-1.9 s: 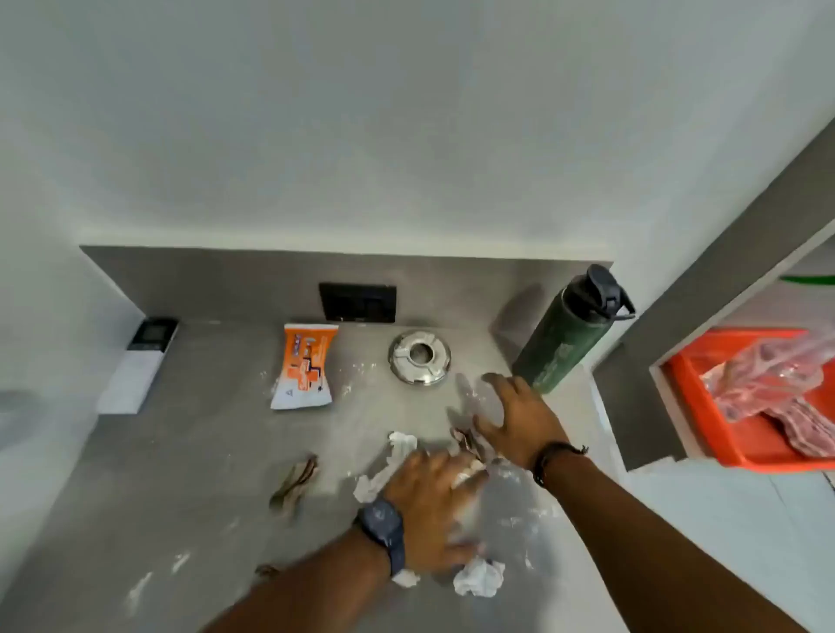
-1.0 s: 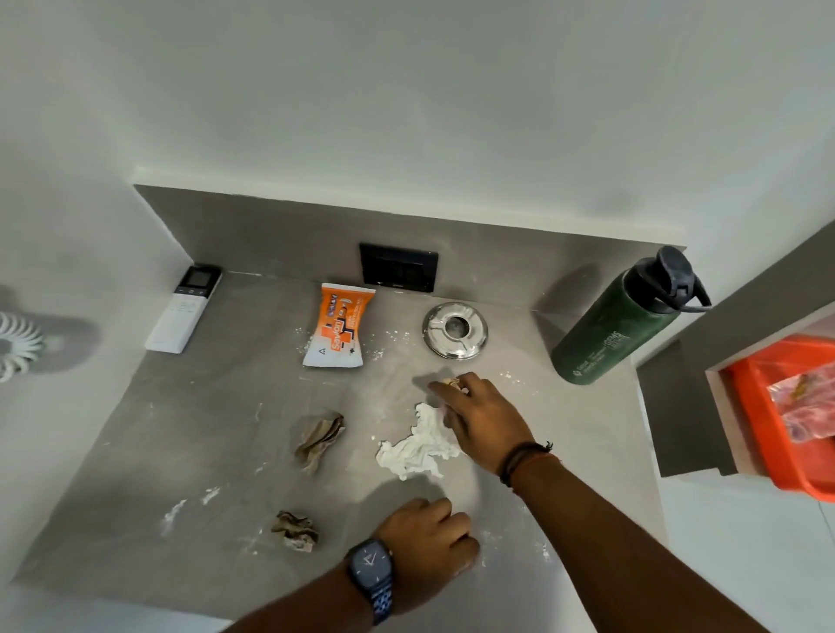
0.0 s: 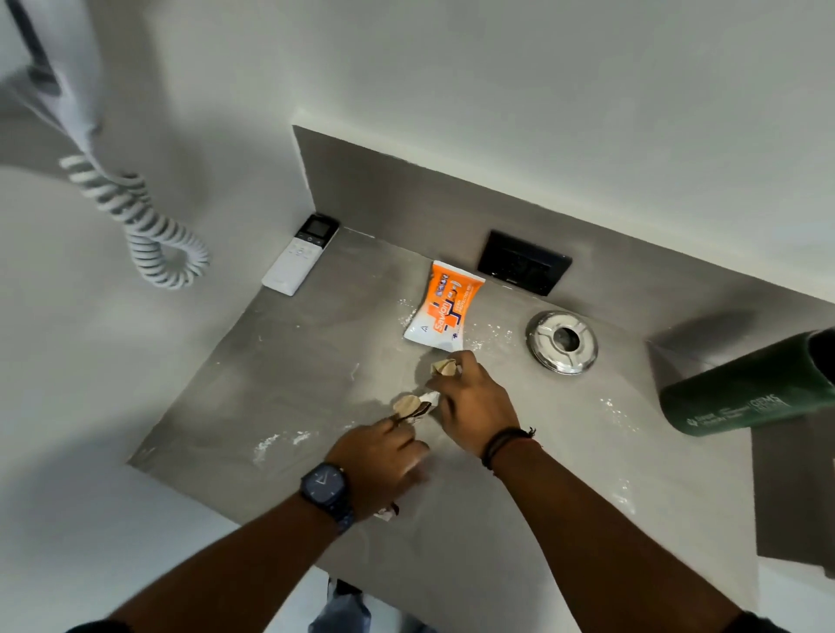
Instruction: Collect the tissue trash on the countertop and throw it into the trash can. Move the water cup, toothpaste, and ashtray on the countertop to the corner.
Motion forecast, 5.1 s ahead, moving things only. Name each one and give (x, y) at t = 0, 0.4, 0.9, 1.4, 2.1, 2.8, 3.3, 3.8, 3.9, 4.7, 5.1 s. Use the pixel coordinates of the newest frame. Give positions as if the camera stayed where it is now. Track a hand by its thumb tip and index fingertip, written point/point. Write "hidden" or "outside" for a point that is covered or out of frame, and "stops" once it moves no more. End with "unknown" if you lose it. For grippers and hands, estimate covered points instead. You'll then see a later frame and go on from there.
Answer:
large white tissue: (429, 399) (385, 411) (395, 383) (581, 558) outside hidden hidden hidden hidden hidden hidden
small brown tissue wad: (446, 367) (406, 384) (425, 373) hidden hidden hidden hidden hidden hidden hidden hidden
long crumpled brown tissue: (410, 407) (373, 430) (393, 394) (586, 400) hidden hidden hidden hidden hidden hidden hidden
dark brown tissue wad: (388, 512) (379, 517) (392, 510) (534, 405) outside hidden hidden hidden hidden hidden hidden
green water bottle: (763, 384) (763, 384) (763, 384) (763, 384) (763, 384) (763, 384) (763, 384) (763, 384) (763, 384) (773, 379) (747, 341)
left hand: (428, 472)/(421, 453) (390, 558)/(402, 475) (384, 529)/(386, 501) (528, 411)/(519, 399) outside outside outside outside outside/(821, 507) (656, 464)/(643, 385) (608, 446)/(596, 366)
right hand: (442, 401)/(429, 387) (376, 449)/(394, 400) (406, 407)/(414, 384) (601, 435)/(617, 417) outside outside outside outside outside (712, 386)/(785, 376) (683, 354)/(766, 333)

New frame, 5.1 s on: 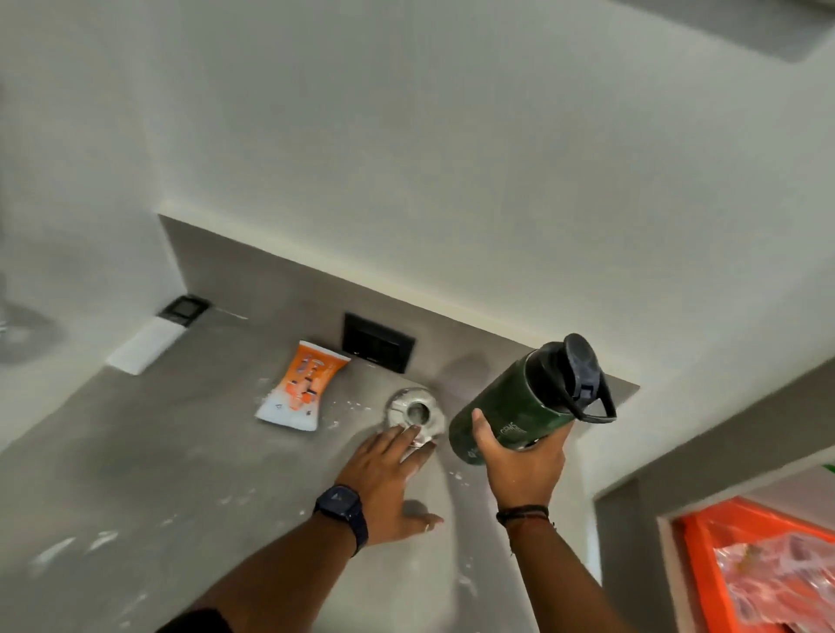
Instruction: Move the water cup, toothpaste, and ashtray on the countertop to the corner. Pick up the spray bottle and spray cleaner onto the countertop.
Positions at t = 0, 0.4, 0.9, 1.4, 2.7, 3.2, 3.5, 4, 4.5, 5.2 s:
green water bottle: (524, 402) (201, 356) (55, 351) (44, 344) (63, 362) stops
orange and white toothpaste pack: (301, 386) (301, 386) (301, 386) (301, 386) (264, 329) (185, 306) (189, 303) (158, 328) stops
round steel ashtray: (416, 415) (416, 415) (416, 415) (416, 415) (332, 382) (211, 354) (203, 352) hidden hidden hidden
clear spray bottle: (783, 578) (783, 578) (783, 578) (783, 578) (783, 578) (783, 578) (783, 578) (783, 578) (783, 578) (804, 551)
left hand: (439, 518)/(433, 436) (149, 495)/(107, 414) (84, 528)/(46, 444) (89, 517)/(48, 439) (263, 353)/(246, 313) (185, 314)/(173, 295) (184, 309)/(174, 288) (254, 328)/(233, 281) (590, 483)/(580, 427) outside/(818, 546)
right hand: (474, 416)/(534, 394) (151, 393)/(210, 348) outside/(67, 347) outside/(76, 327) (301, 395)/(335, 362) (189, 375)/(218, 335) (172, 373)/(207, 328) (267, 347)/(300, 317) (643, 434)/(676, 428) (823, 537)/outside

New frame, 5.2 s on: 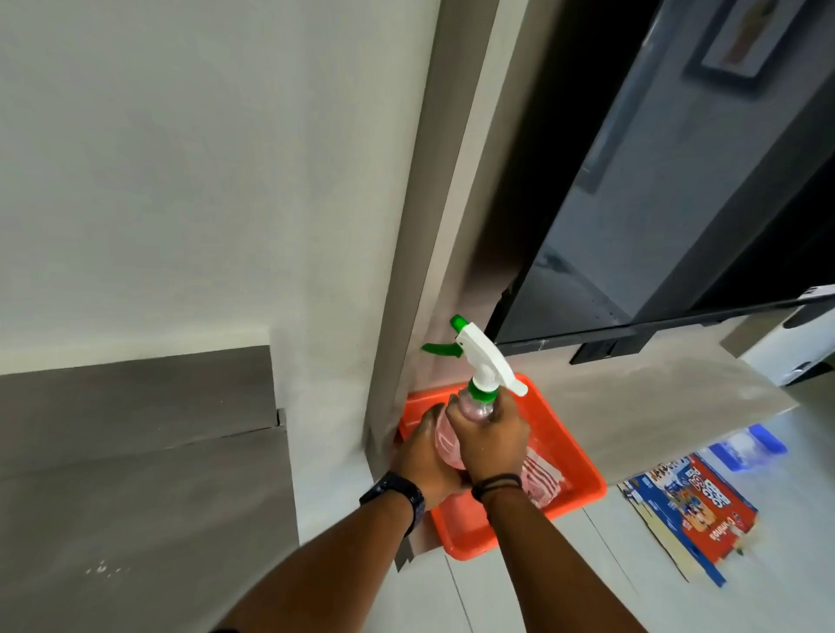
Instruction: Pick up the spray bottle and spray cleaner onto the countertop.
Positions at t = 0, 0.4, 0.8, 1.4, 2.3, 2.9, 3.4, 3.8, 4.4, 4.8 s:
clear spray bottle: (470, 411) (446, 358) outside outside outside outside outside outside (411, 425) (475, 398)
left hand: (487, 476)/(461, 407) (466, 419)/(435, 354) (155, 611)/(186, 462) outside outside outside outside outside (452, 489)/(390, 428) (505, 443)/(441, 396)
right hand: (452, 402)/(474, 389) (412, 323)/(439, 292) outside/(21, 329) outside outside outside outside outside (381, 414)/(350, 356) (457, 385)/(460, 380)

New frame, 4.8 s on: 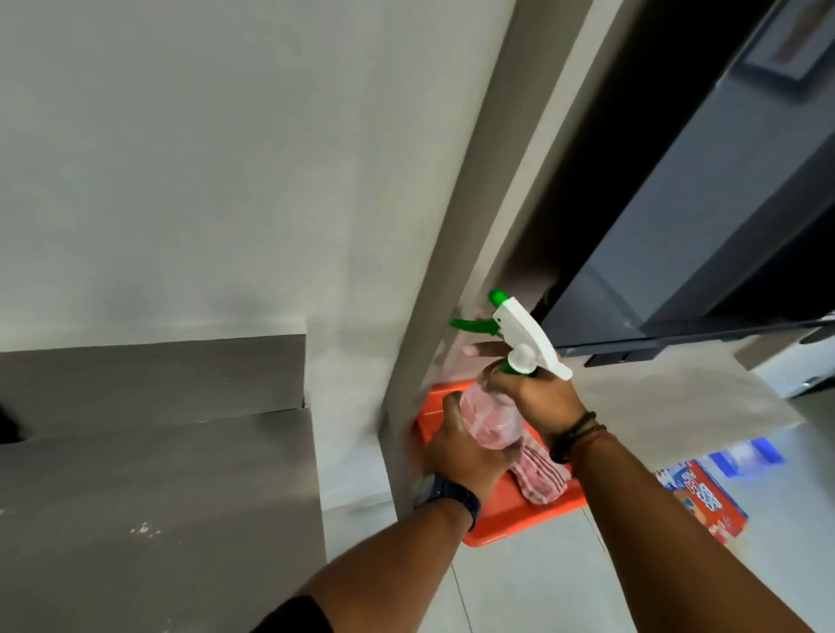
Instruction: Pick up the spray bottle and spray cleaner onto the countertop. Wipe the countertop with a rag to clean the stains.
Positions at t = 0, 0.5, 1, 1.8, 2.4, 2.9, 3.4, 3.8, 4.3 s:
clear spray bottle: (498, 398) (488, 410) (482, 421) stops
red and white striped rag: (538, 471) (538, 471) (538, 471) (520, 431) (356, 494) (242, 514) (166, 469) (137, 556) (218, 504)
left hand: (525, 444)/(465, 394) (510, 452)/(455, 404) (493, 528)/(435, 426) (483, 504)/(436, 413) (174, 628)/(131, 488) outside/(18, 542) outside/(34, 536) outside/(27, 537) outside/(24, 538)
right hand: (488, 388)/(489, 383) (485, 402)/(486, 387) (495, 452)/(527, 389) (534, 451)/(537, 443) (361, 516)/(377, 485) (216, 519)/(247, 471) (136, 481)/(156, 434) (101, 586)/(115, 529) (192, 504)/(217, 459)

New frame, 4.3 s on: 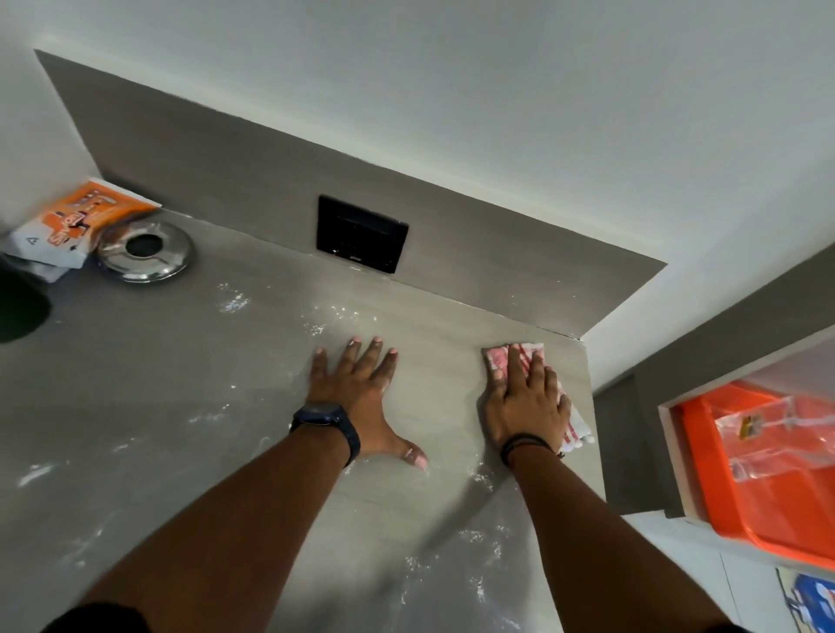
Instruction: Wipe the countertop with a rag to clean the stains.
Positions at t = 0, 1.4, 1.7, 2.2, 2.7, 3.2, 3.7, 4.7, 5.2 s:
red and white striped rag: (528, 385) (545, 488) (517, 443) (421, 527) (563, 568) (484, 524) (472, 610) (432, 565) outside
left hand: (426, 461)/(393, 343) (393, 528)/(365, 389) (388, 528)/(360, 387) (370, 542)/(339, 408) (371, 547)/(342, 410) (362, 544)/(336, 416) (354, 565)/(323, 437) (345, 563)/(315, 443) (340, 561)/(313, 448)
right hand: (502, 375)/(517, 350) (519, 480)/(534, 438) (486, 431)/(504, 395) (392, 540)/(401, 479) (533, 544)/(561, 504) (456, 507)/(477, 464) (438, 606)/(453, 541) (400, 558)/(419, 501) outside/(506, 594)

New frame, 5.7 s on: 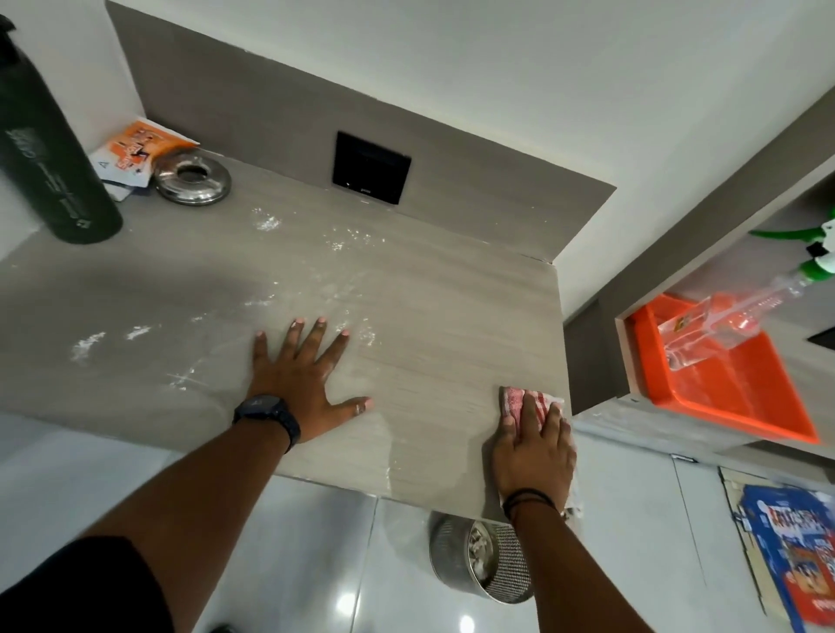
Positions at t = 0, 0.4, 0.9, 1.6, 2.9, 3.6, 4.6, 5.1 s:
red and white striped rag: (535, 423) (432, 373) (393, 406) (359, 286) (417, 265) (321, 215) (318, 320) (421, 310)
left hand: (368, 397)/(343, 325) (295, 375)/(266, 312) (284, 359)/(262, 296) (283, 348)/(262, 287) (295, 339)/(262, 262) (299, 338)/(272, 277) (270, 296)/(258, 251) (280, 306)/(260, 251)
right hand: (513, 420)/(534, 397) (411, 380)/(422, 348) (370, 417)/(387, 384) (338, 292)/(349, 267) (399, 265)/(413, 246) (301, 223)/(305, 197) (294, 340)/(299, 308) (400, 311)/(416, 288)

